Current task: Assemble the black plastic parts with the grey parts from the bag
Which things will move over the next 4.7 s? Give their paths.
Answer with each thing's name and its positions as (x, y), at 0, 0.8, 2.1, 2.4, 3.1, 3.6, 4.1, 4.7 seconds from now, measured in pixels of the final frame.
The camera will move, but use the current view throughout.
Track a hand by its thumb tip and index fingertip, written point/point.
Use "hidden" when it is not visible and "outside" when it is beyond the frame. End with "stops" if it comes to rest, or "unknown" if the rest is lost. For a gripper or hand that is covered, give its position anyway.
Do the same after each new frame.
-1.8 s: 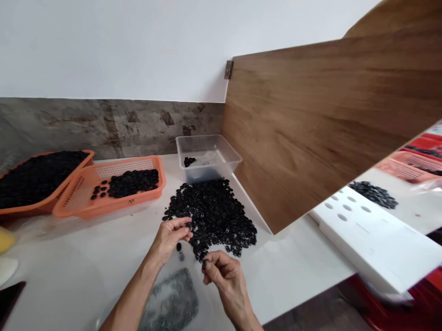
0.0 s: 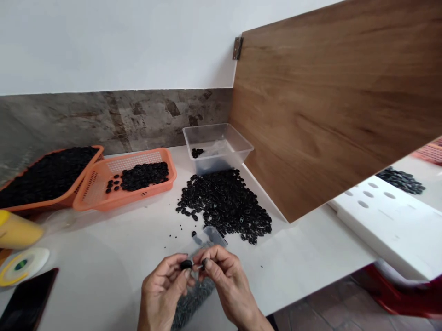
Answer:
black oval plastic shell: (186, 265) (189, 271) (190, 275) (190, 275) (192, 272) (192, 276) (192, 277) (195, 294)
small black plastic insert: (204, 263) (203, 267) (195, 274) (195, 274) (196, 270) (195, 276) (195, 277) (198, 294)
left hand: (191, 265)/(188, 257) (195, 274)/(190, 259) (197, 281)/(193, 266) (197, 279)/(193, 266) (196, 276)/(196, 262) (193, 275)/(195, 271) (191, 274)/(197, 275) (196, 288)/(202, 309)
right hand: (206, 258)/(200, 265) (205, 262)/(204, 269) (196, 267)/(197, 277) (197, 265)/(196, 276) (200, 263)/(200, 276) (198, 274)/(199, 280) (194, 284)/(199, 275) (200, 302)/(190, 272)

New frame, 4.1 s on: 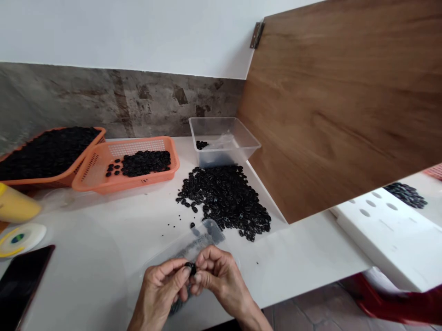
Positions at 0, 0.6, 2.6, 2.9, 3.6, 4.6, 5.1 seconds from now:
black oval plastic shell: (191, 268) (194, 286) hidden hidden hidden hidden hidden
small black plastic insert: (194, 268) (197, 286) hidden hidden hidden hidden hidden
small black plastic insert: hidden hidden hidden hidden (224, 233) (203, 277) (207, 274)
left hand: (190, 265)/(195, 266) (195, 280)/(199, 301) (180, 287)/(188, 288) (190, 274)/(201, 271) (187, 268)/(193, 279) (195, 271)/(198, 273) (193, 273)/(195, 273)
right hand: (193, 275)/(198, 267) (199, 294)/(189, 263) (226, 220)/(225, 227) (223, 234)/(223, 240) (231, 234)/(227, 239) (208, 276)/(200, 272) (209, 273)/(207, 273)

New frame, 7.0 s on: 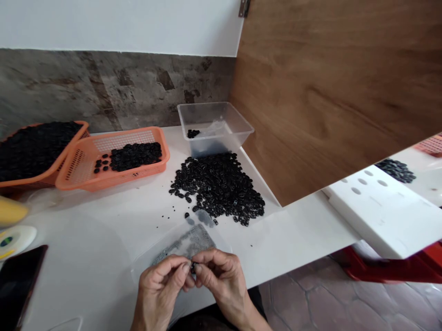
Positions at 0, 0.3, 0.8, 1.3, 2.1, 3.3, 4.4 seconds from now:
small black plastic insert: (193, 268) (196, 265) (196, 265) (199, 264) (198, 264) (200, 257) (208, 250)
tiny grey spring: (191, 267) (194, 263) (194, 261) (196, 265) (195, 263) (196, 257) hidden
left hand: (189, 263)/(193, 266) (190, 259)/(196, 263) (193, 259)/(198, 264) (195, 263)/(199, 262) (192, 258)/(196, 264) (190, 253)/(197, 254) (190, 252)/(197, 258)
right hand: (195, 268)/(191, 268) (199, 264)/(193, 267) (197, 261)/(192, 266) (201, 267)/(199, 259) (202, 266)/(198, 263) (204, 259)/(201, 259) (208, 251)/(206, 248)

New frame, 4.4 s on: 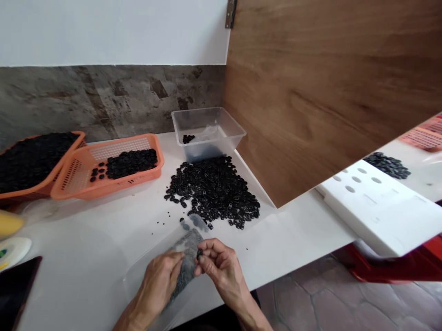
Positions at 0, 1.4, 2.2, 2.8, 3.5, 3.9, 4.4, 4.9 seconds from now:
small black plastic insert: (200, 254) (180, 264) (181, 268) hidden hidden (178, 265) (180, 261) (181, 266)
tiny grey spring: hidden (179, 262) (178, 266) (177, 270) (175, 267) (177, 265) (176, 268) (179, 271)
left hand: (184, 257)/(192, 263) (176, 261)/(178, 259) (175, 268)/(179, 265) (174, 268)/(175, 284) (172, 266)/(173, 287) (172, 270)/(179, 264) (173, 267)/(175, 270) (173, 269)/(179, 274)
right hand: (198, 255)/(197, 252) (180, 263)/(173, 275) (182, 267)/(180, 275) (184, 267)/(181, 278) (178, 269)/(176, 277) (181, 266)/(178, 273) (180, 272)/(171, 273) (182, 267)/(181, 267)

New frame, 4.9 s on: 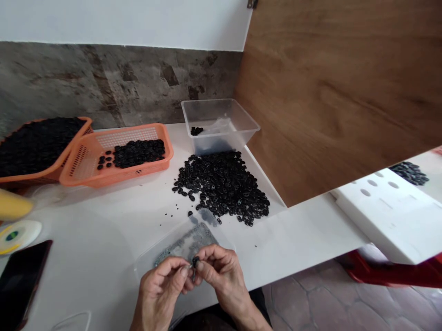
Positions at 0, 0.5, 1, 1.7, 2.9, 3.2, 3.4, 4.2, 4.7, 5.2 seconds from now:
small black plastic insert: (195, 262) (194, 265) (193, 267) (196, 259) (222, 248) (232, 246) (222, 251) (233, 230) (217, 247) (206, 249)
black oval plastic shell: hidden hidden hidden hidden hidden hidden hidden (207, 198) (208, 249) (197, 249)
clear plastic tub of grey springs: (183, 258) (183, 258) (183, 258) (183, 258) (183, 258) (201, 233) (193, 248) (195, 242) stops
left hand: (186, 264)/(191, 269) (188, 263)/(192, 272) (187, 266)/(192, 275) (185, 258)/(192, 261) (194, 204)/(198, 204) (207, 195)/(203, 193) (201, 199)/(199, 193) (206, 198)/(206, 195) (204, 249)/(203, 244) (194, 255)/(199, 245)
right hand: (197, 264)/(195, 263) (196, 266)/(193, 267) (195, 268)/(193, 270) (197, 259)/(197, 260) (223, 249)/(220, 249) (233, 248)/(229, 248) (226, 250)/(221, 251) (235, 229)/(231, 232) (221, 245)/(215, 246) (208, 248)/(203, 249)

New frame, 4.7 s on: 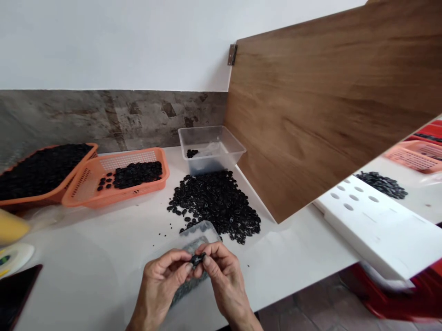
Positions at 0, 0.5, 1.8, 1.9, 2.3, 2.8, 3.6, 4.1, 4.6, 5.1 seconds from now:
small black plastic insert: (202, 257) (193, 261) (179, 261) (178, 262) (179, 263) (178, 268) (179, 272) (182, 270) (178, 273) (174, 280)
black oval plastic shell: (195, 261) (185, 264) (170, 270) (169, 271) (170, 270) (173, 270) (174, 273) (179, 270) (174, 273) (170, 279)
left hand: (191, 261)/(191, 257) (182, 269)/(187, 259) (169, 275)/(169, 261) (169, 276)/(169, 261) (172, 273)/(171, 261) (176, 274)/(174, 263) (174, 282)/(177, 264) (176, 278)/(181, 261) (172, 273)/(177, 265) (168, 280)/(173, 270)
right hand: (205, 255)/(201, 257) (195, 260)/(191, 262) (180, 257)/(182, 266) (180, 257)/(182, 267) (180, 258)/(182, 270) (179, 262)/(183, 277) (178, 268)/(181, 280) (181, 265)/(184, 280) (180, 268)/(178, 283) (174, 274)/(176, 287)

